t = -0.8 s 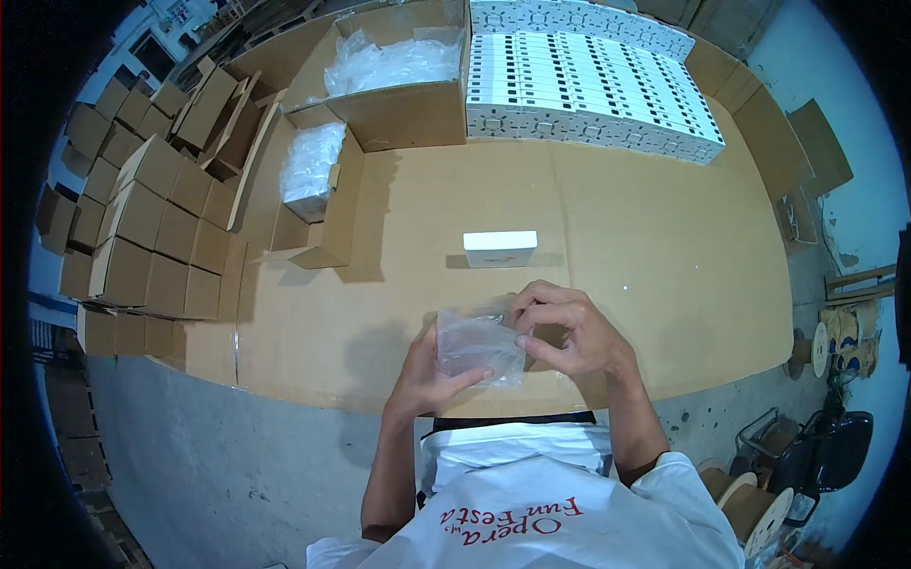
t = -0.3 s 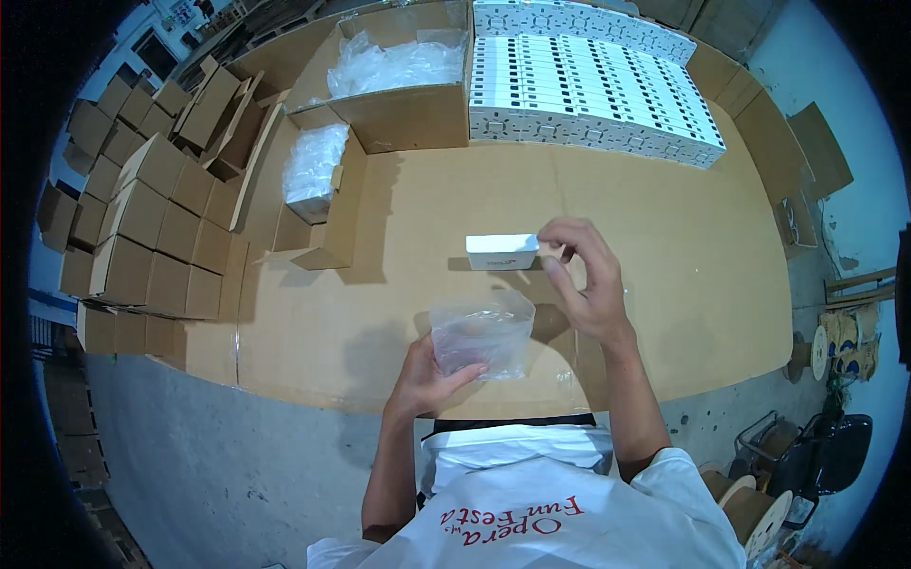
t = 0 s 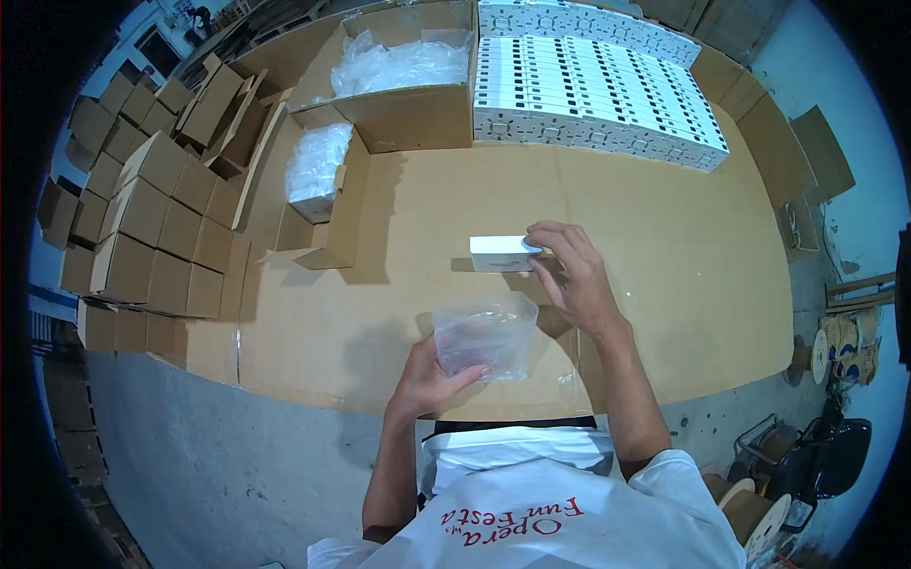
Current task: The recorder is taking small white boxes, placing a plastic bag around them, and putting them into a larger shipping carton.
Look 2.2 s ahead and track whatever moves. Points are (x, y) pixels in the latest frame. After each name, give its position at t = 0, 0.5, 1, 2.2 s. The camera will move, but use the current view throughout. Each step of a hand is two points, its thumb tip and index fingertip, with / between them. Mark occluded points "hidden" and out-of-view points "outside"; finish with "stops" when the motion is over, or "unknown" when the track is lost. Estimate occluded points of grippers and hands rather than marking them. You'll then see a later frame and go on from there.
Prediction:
small white box with red logo: (505, 255) (504, 241) (502, 271) (479, 318)
left hand: (485, 372)/(478, 332) (481, 373)/(471, 335) (480, 372)/(470, 333) (469, 337)/(465, 322)
right hand: (537, 263)/(533, 241) (538, 254)/(542, 239) (549, 282)/(560, 264) (516, 325)/(522, 278)

